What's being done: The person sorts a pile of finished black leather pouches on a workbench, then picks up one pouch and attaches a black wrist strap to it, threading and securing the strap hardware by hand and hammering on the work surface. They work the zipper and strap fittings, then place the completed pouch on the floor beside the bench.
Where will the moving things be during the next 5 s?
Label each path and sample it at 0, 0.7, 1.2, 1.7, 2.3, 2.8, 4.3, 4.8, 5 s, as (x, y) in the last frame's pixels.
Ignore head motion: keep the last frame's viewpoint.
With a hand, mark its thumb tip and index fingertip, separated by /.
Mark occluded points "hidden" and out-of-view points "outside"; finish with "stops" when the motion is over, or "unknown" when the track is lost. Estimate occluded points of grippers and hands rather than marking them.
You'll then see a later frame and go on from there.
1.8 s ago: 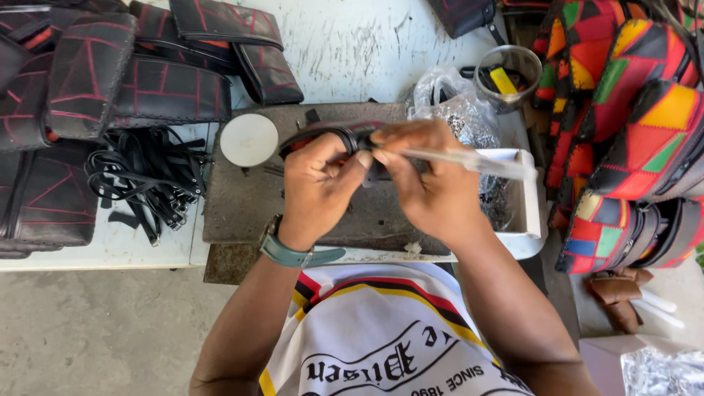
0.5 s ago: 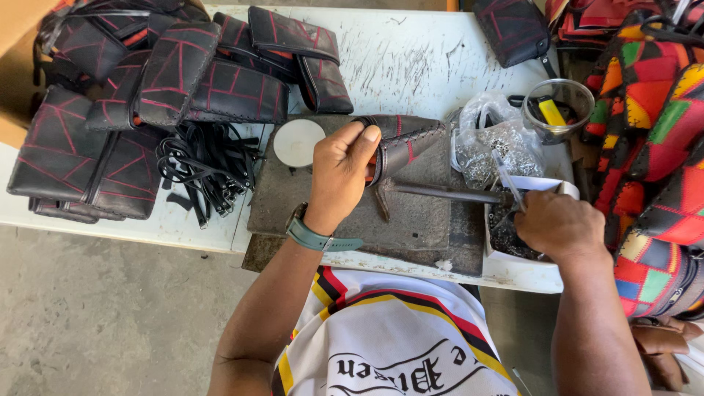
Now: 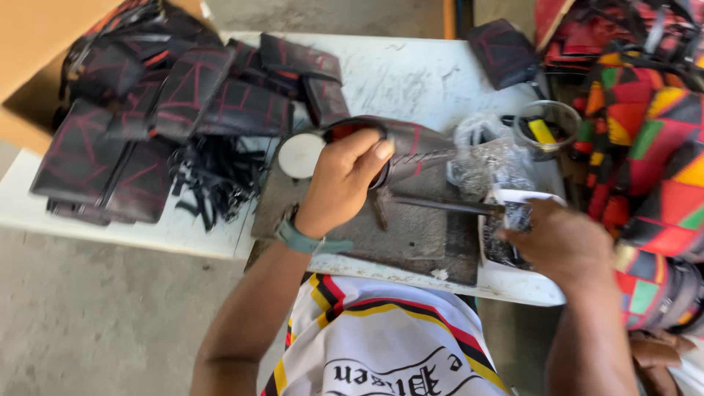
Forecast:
black leather pouch with red stitching: (401, 150) (355, 279) (347, 295) (345, 290) (345, 289) (340, 288) (370, 302) (347, 292) (345, 295)
left hand: (394, 141)/(373, 160) (324, 229)/(327, 227) (274, 226)/(258, 215) (278, 248)/(262, 233) (300, 182)/(288, 156) (358, 186)/(354, 187) (568, 110)/(544, 110) (330, 142)/(325, 129) (337, 154)/(333, 145)
right hand: (497, 234)/(528, 212) (398, 308)/(376, 282) (375, 319)/(377, 277) (371, 307)/(378, 274) (371, 306)/(378, 270) (367, 305)/(372, 267) (366, 316)/(367, 290) (374, 318)/(381, 284) (369, 324)/(378, 288)

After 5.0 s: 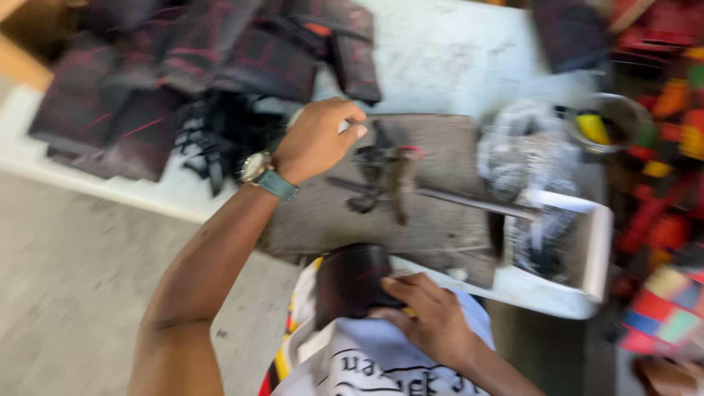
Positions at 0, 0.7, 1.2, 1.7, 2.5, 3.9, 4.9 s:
white round disc: (322, 133) (322, 133) (322, 133) (323, 130) (322, 68) (354, 163) (354, 163)
left hand: (364, 128)/(360, 118) (561, 134)/(559, 136) (491, 75)/(496, 55) (331, 146)/(319, 104) (335, 101)/(327, 47) (232, 172)/(220, 158) (301, 160)/(298, 155)
right hand: (377, 317)/(391, 282) (388, 300)/(377, 283) (385, 331)/(373, 313) (370, 333)/(383, 297) (379, 319)/(390, 284) (384, 298)/(397, 271) (374, 305)/(385, 274)

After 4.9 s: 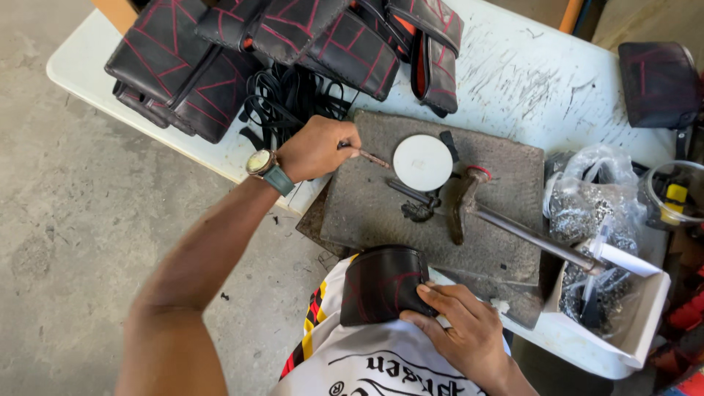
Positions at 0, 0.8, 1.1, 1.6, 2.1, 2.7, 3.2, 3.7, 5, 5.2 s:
black leather pouch with red stitching: (384, 286) (374, 289) (357, 304) (343, 287) (343, 285) (353, 294) (344, 279) (343, 285) (356, 300) (353, 300)
thin metal hole punch: (368, 156) (409, 116) (404, 118) (401, 127) (396, 139) (399, 136) (396, 112) (378, 154) (359, 230) (356, 241)
grey rectangular stone slab: (437, 198) (437, 198) (433, 205) (440, 207) (445, 211) (448, 208) (438, 204) stops
left hand: (358, 154)/(356, 148) (393, 119)/(393, 112) (388, 124)/(382, 115) (386, 134)/(378, 132) (378, 146)/(374, 139) (380, 142)/(375, 137) (377, 117)/(375, 114) (367, 177)/(368, 177) (363, 255)/(362, 247) (361, 247)/(363, 253)
right hand: (407, 317)/(426, 290) (395, 322)/(413, 291) (381, 344)/(392, 311) (333, 325)/(341, 312) (332, 320)/(345, 308) (357, 339)/(362, 321) (342, 329)/(349, 296) (347, 327)/(360, 286) (375, 337)/(381, 286) (377, 331)/(380, 286)

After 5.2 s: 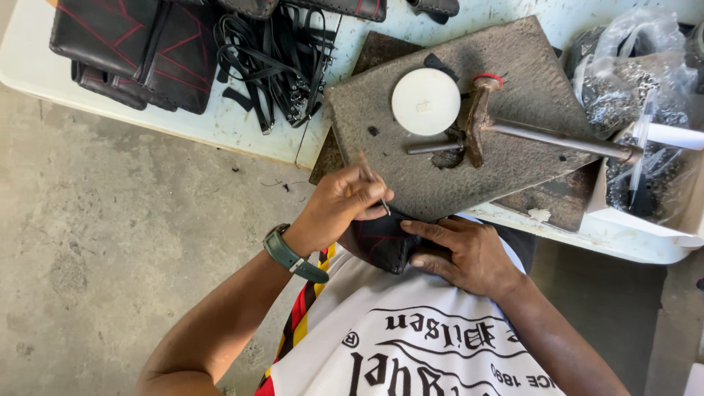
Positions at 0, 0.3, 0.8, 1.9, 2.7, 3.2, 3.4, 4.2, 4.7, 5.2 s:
black leather pouch with red stitching: (381, 242) (385, 242) (386, 244) (399, 244) (395, 240) (388, 238) (385, 238) (367, 212) (371, 205) (376, 223)
thin metal hole punch: (372, 181) (378, 185) (376, 195) (401, 213) (401, 212) (378, 185) (358, 177) (344, 252) (370, 240) (356, 190)
metal hammer with red-rimmed head: (533, 134) (533, 134) (533, 134) (579, 67) (502, 186) (525, 123) (521, 134) (535, 144) stops
left hand: (378, 187)/(381, 193) (392, 203)/(385, 199) (391, 213)/(378, 205) (401, 228)/(402, 219) (396, 220)/(400, 208) (393, 200)/(377, 195) (373, 181)/(364, 185) (376, 261)/(370, 252) (391, 243)/(381, 229) (369, 202)/(373, 201)
right hand: (412, 267)/(406, 223) (412, 273)/(403, 241) (417, 263)/(405, 238) (549, 125)/(579, 108) (543, 203)/(544, 174) (535, 147)/(537, 117) (519, 162)/(530, 130) (384, 234)/(399, 211) (409, 216)/(408, 190) (422, 250)/(394, 210)

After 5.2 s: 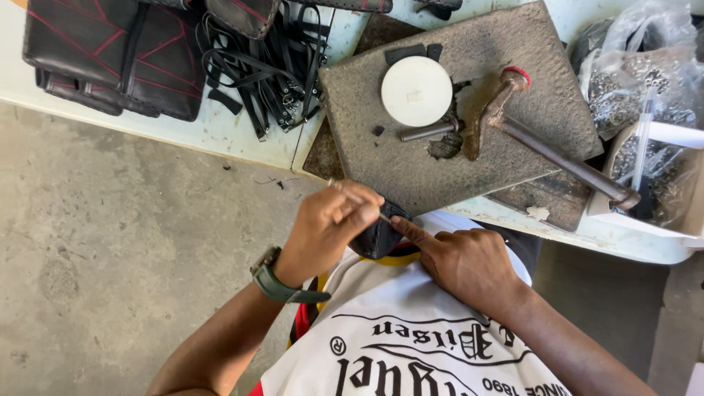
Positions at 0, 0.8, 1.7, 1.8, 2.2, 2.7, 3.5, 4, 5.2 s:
black leather pouch with red stitching: (377, 231) (370, 228) (376, 234) (378, 234) (379, 232) (370, 221) (370, 207) (375, 215) (360, 228)
thin metal hole punch: (356, 199) (348, 168) (378, 191) (378, 190) (377, 188) (394, 210) (395, 210) (391, 200) (367, 196)
metal hammer with red-rimmed head: (541, 146) (541, 146) (541, 146) (541, 146) (525, 135) (676, 111) (541, 208) (546, 136) (520, 151)
left hand: (371, 212)/(375, 209) (359, 176)/(365, 175) (389, 211)/(383, 198) (388, 209)/(383, 199) (389, 208)/(385, 199) (394, 223)/(393, 210) (386, 216)/(395, 206) (387, 208)/(389, 200) (370, 206)/(371, 196)
right hand: (424, 256)/(395, 216) (422, 261)/(398, 220) (421, 254)/(402, 221) (426, 251)/(411, 226) (520, 165)/(542, 134) (593, 162)/(614, 156) (546, 218)/(540, 196) (551, 170)/(574, 149) (372, 248)/(367, 236)

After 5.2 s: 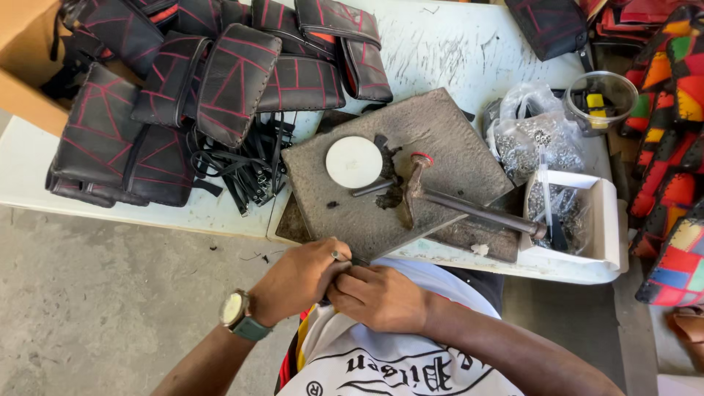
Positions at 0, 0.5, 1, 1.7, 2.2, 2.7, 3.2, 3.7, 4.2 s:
black leather pouch with red stitching: (333, 286) (344, 278) (346, 275) (341, 278) (330, 280) (329, 281) (342, 286) (345, 279) (335, 306)
white round disc: (354, 162) (354, 162) (354, 162) (354, 162) (354, 162) (354, 162) (350, 148) (621, 126) hidden
thin metal hole punch: (338, 256) (346, 248) (351, 248) (340, 251) (333, 235) (319, 233) (317, 247) (319, 236) (312, 242)
metal hammer with red-rimmed head: (456, 204) (451, 201) (610, 188) (458, 173) (472, 189) stops
left hand: (341, 265)/(341, 256) (346, 264)/(343, 255) (347, 261)/(348, 250) (344, 261)/(342, 253) (341, 255)/(334, 247) (334, 241)/(326, 239) (331, 250)/(325, 252) (334, 239)/(332, 242) (328, 241)/(326, 243)
right hand: (347, 304)/(339, 292) (452, 214)/(465, 185) (580, 192)/(569, 182) (462, 188)/(460, 162) (343, 305)/(326, 277) (335, 302)/(332, 268) (335, 186)/(350, 139) (597, 136)/(634, 130) (551, 203)/(578, 166)

